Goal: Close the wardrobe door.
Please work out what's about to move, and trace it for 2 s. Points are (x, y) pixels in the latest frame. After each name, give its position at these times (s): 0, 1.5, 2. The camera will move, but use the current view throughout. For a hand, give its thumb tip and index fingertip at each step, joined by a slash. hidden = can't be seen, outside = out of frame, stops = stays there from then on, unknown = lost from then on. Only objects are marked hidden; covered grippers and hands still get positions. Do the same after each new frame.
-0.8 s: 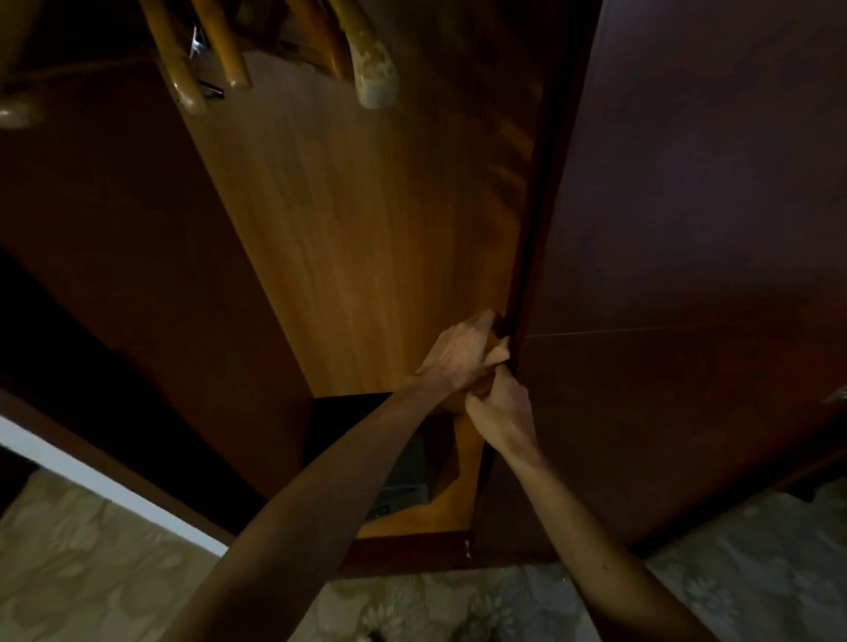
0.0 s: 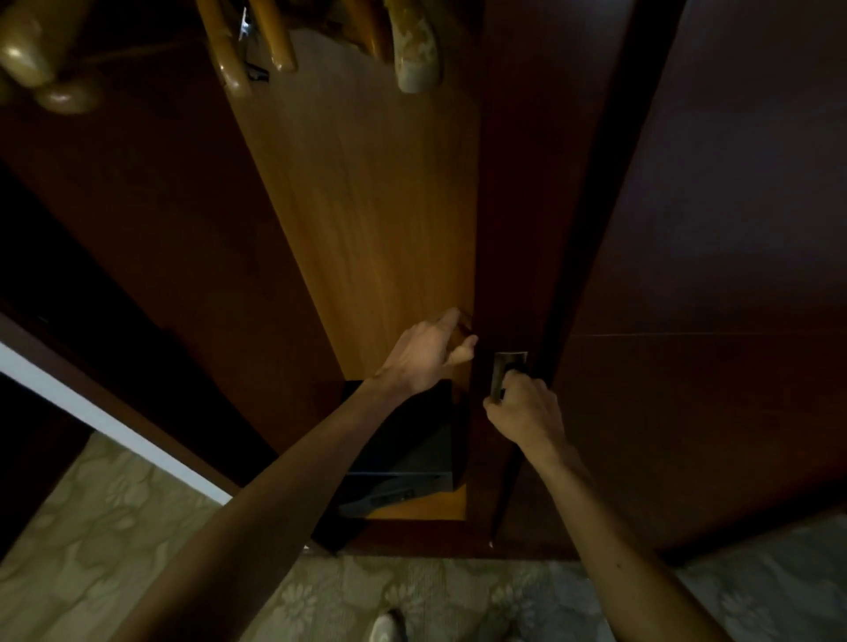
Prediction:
dark red wooden sliding wardrobe door: (523, 278) (386, 303) (339, 301)
left hand: (473, 335)/(462, 330) (241, 338)/(240, 358) (186, 340)/(172, 379)
right hand: (485, 396)/(495, 390) (269, 400)/(291, 386) (226, 406)/(249, 387)

